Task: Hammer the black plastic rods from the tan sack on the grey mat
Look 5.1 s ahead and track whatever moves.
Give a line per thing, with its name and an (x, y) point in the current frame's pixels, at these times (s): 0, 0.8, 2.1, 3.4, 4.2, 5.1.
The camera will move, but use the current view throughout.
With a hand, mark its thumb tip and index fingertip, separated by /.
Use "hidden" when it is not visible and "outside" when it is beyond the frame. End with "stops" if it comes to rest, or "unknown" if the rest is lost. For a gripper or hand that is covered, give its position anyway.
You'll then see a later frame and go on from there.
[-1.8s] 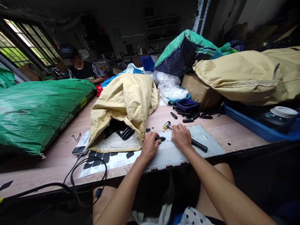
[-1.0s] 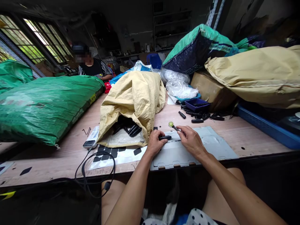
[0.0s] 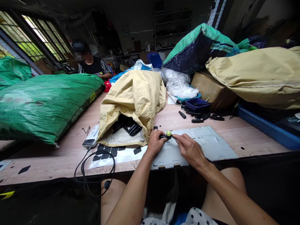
small yellow-faced hammer with black handle: (187, 148) (194, 137) (195, 136) (195, 136) (195, 136) (187, 145)
left hand: (165, 139)/(165, 136) (165, 139)/(166, 136) (171, 183)/(171, 181) (167, 142)/(166, 140) (166, 139)/(165, 137) (166, 139)/(166, 137)
right hand: (178, 139)/(173, 133) (181, 128)/(179, 125) (181, 128)/(179, 125) (181, 128)/(180, 125) (182, 128)/(179, 125) (178, 139)/(172, 133)

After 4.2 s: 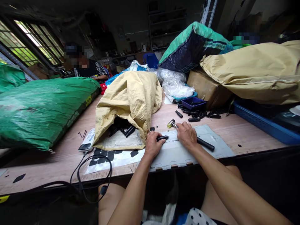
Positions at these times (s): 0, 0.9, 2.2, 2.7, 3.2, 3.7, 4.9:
small yellow-faced hammer with black handle: (192, 136) (184, 146) (192, 137) stops
black plastic rod: (162, 137) (162, 138) (162, 137) (162, 137) (177, 199) hidden hidden
left hand: (163, 140)/(162, 138) (164, 140)/(163, 138) (163, 138)/(163, 137) (162, 136)/(163, 137) (180, 205)/(179, 197) unknown
right hand: (178, 128)/(176, 125) (174, 140)/(169, 134) (179, 129)/(177, 125) stops

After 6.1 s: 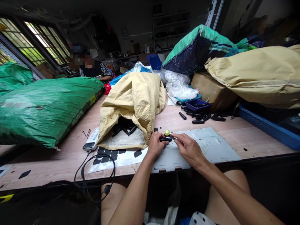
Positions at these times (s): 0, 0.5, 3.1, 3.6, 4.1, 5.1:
small yellow-faced hammer with black handle: (186, 147) (188, 147) (196, 138) (196, 138) (195, 138) (193, 138)
black plastic rod: (132, 131) (132, 131) (132, 131) (132, 131) (132, 130) (166, 142)
left hand: (167, 142)/(166, 139) (167, 142)/(166, 139) (167, 169)/(166, 179) (160, 189)/(161, 194) (133, 131)/(130, 131) (168, 145)/(167, 141)
right hand: (177, 139)/(171, 133) (178, 141)/(172, 135) (182, 130)/(180, 126) stops

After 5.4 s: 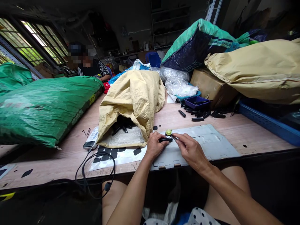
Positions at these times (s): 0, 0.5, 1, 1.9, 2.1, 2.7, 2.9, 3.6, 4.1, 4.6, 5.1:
small yellow-faced hammer with black handle: (187, 148) (188, 149) (195, 137) stops
black plastic rod: hidden hidden hidden hidden hidden hidden hidden hidden (133, 132) (130, 129) (166, 135)
left hand: (168, 142)/(167, 139) (168, 142)/(167, 139) (167, 143)/(166, 139) (166, 143)/(165, 139) (166, 142)/(165, 139) (176, 195)/(175, 189) (169, 180)/(170, 176) (140, 124)/(139, 124) (138, 133)/(131, 131) (133, 131)/(131, 134) (165, 138)/(165, 136)
right hand: (178, 140)/(171, 134) (180, 142)/(173, 136) (181, 128)/(178, 124) stops

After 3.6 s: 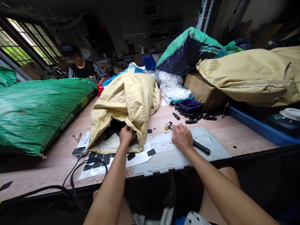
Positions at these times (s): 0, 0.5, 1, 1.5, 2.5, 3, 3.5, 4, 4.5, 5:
small yellow-faced hammer with black handle: (188, 139) (188, 139) (188, 139) (188, 138) (182, 147) (181, 148) (191, 142) stops
black plastic rod: hidden (128, 136) (123, 133) (161, 139) (161, 141) (162, 140) (162, 141) (150, 133) (156, 139) (156, 140)
left hand: (134, 127)/(134, 128) (132, 137)/(125, 135) (127, 135)/(125, 138) (160, 142)/(159, 140) (162, 143)/(161, 140) (162, 143)/(161, 140) (163, 143)/(161, 140) (153, 134)/(153, 135) (158, 139)/(156, 138) (157, 140)/(156, 139)
right hand: (175, 131)/(174, 128) (175, 131)/(174, 128) (174, 131)/(174, 128) (174, 131)/(174, 128) (171, 137)/(165, 133) (171, 141)/(165, 136) (178, 132)/(173, 128) (177, 133)/(174, 128) (157, 144)/(159, 143) (157, 144)/(160, 146)

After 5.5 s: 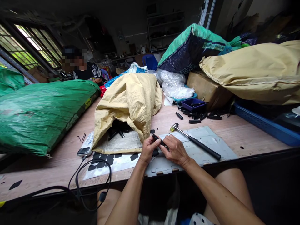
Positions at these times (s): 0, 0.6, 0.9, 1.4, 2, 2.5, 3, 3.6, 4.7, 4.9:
small yellow-faced hammer with black handle: (195, 141) (195, 142) (195, 142) (196, 142) (196, 142) (196, 142) (196, 142) (196, 142) (194, 138) (187, 152)
black plastic rod: hidden hidden hidden hidden hidden hidden (122, 135) (120, 139) (164, 145) (164, 145)
left hand: (161, 140)/(160, 141) (160, 137)/(159, 139) (166, 149)/(168, 148) unknown
right hand: (160, 144)/(164, 148) (176, 132)/(177, 129) (179, 132)/(180, 131) (179, 132)/(180, 131) (180, 132)/(180, 131) (180, 132)/(181, 132) (180, 132)/(181, 131) (179, 132)/(180, 131) (182, 130)/(180, 127) (177, 142)/(172, 139)

